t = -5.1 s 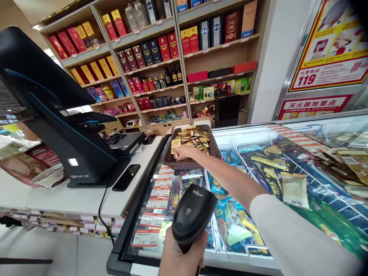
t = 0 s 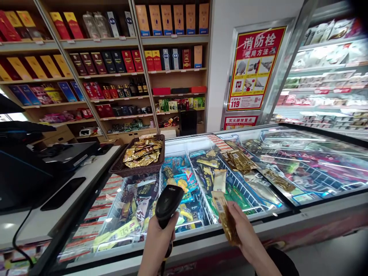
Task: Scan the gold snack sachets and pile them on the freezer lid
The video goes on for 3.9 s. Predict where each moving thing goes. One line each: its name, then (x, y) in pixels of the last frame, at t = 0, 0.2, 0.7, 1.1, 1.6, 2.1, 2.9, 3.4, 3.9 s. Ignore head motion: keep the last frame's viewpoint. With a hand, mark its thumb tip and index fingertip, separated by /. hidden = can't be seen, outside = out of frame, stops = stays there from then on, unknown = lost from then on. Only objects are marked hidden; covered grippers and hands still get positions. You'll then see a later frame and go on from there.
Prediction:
black handheld barcode scanner: (168, 203) (168, 202) (166, 191) (172, 174) (176, 175) (174, 178) (173, 182) (137, 205) hidden
gold snack sachet: (225, 217) (217, 210) (197, 176) (196, 164) (191, 162) (229, 152) hidden hidden hidden
left hand: (178, 212)/(176, 220) (177, 210)/(175, 218) (175, 198)/(171, 207) (180, 182)/(175, 188) (184, 184)/(180, 191) (183, 187)/(177, 193) (181, 192)/(178, 196) (147, 212)/(147, 216) unknown
right hand: (226, 202)/(222, 203) (217, 215)/(218, 198) (199, 180)/(199, 176) (199, 166)/(201, 167) (196, 163)/(196, 164) (230, 153)/(234, 156) (212, 157)/(212, 158) (149, 158)/(146, 157) (141, 163)/(141, 160)

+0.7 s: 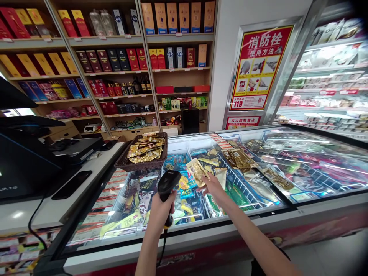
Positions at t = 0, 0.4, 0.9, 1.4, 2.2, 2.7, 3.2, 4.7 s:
black handheld barcode scanner: (168, 184) (174, 169) (178, 170) (176, 172) (175, 176) (142, 195) hidden (183, 183)
gold snack sachet: (198, 172) (198, 161) (192, 159) (230, 150) hidden hidden hidden hidden
gold snack sachet: hidden hidden hidden hidden hidden hidden (141, 154) (200, 165)
left hand: (177, 190)/(173, 199) (182, 177)/(177, 182) (186, 178)/(181, 185) (185, 181)/(179, 186) (183, 185)/(180, 189) (151, 201)/(151, 205) unknown
right hand: (200, 175)/(200, 172) (200, 163)/(202, 164) (198, 159)/(198, 160) (231, 151)/(235, 154) (213, 154)/(213, 155) (152, 154)/(149, 153) (145, 159)/(145, 156) (205, 166)/(208, 166)

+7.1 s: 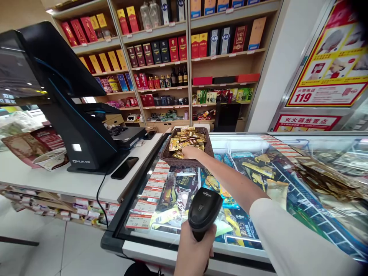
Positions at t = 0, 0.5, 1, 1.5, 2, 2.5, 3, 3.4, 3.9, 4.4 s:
black handheld barcode scanner: (204, 211) (203, 210) (196, 207) (212, 198) (239, 208) (242, 212) (251, 198) (243, 182) (246, 181) (239, 183)
gold snack sachet: (178, 154) (179, 155) (178, 153) (213, 149) (263, 182) (255, 199) (276, 181) (263, 166) (256, 164) (323, 153)
left hand: (214, 224)/(203, 227) (215, 221)/(206, 224) (209, 217)/(202, 220) (227, 212)/(221, 215) (264, 228)/(249, 228) (267, 233)/(251, 232) (268, 216)/(258, 226) (257, 196)/(250, 203) (258, 196)/(252, 207) (254, 198)/(245, 200)
right hand: (184, 158)/(185, 157) (187, 161)/(184, 158) (187, 157)/(187, 157) (218, 149)/(221, 146) (266, 197)/(257, 174) (266, 188)/(270, 192) (289, 184)/(301, 190) (276, 168)/(282, 171) (267, 165)/(273, 168) (331, 156)/(336, 158)

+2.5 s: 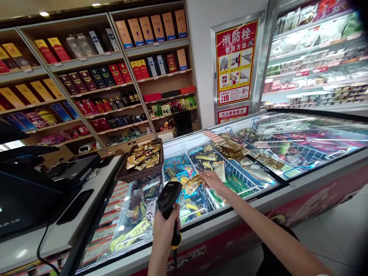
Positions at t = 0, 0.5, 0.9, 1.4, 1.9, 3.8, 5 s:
black handheld barcode scanner: (169, 197) (177, 185) (173, 176) (175, 174) (172, 178) (151, 219) (175, 170)
gold snack sachet: (194, 184) (197, 166) (191, 159) (187, 159) (220, 139) hidden hidden
gold snack sachet: hidden hidden hidden hidden hidden (151, 155) (195, 153)
left hand: (181, 203)/(179, 208) (186, 192)/(184, 201) (182, 182)/(179, 189) (184, 181)/(181, 191) (181, 184)/(178, 188) (157, 220)/(158, 228) (183, 177)/(180, 184)
right hand: (197, 173)/(202, 175) (203, 165)/(210, 167) (198, 157)/(201, 158) (193, 157)/(197, 158) (223, 139)/(225, 140) (150, 155)/(153, 158) (198, 154)/(199, 155)

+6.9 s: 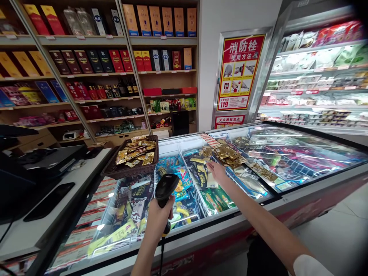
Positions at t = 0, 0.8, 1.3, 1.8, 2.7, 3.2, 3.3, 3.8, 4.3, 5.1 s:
black handheld barcode scanner: (166, 189) hidden hidden (150, 215) (171, 188) (175, 188) (175, 188) (174, 194) (171, 203) hidden
gold snack sachet: (148, 159) (148, 161) (147, 162) (149, 152) (188, 166) (189, 166) (188, 167) (207, 159) hidden hidden

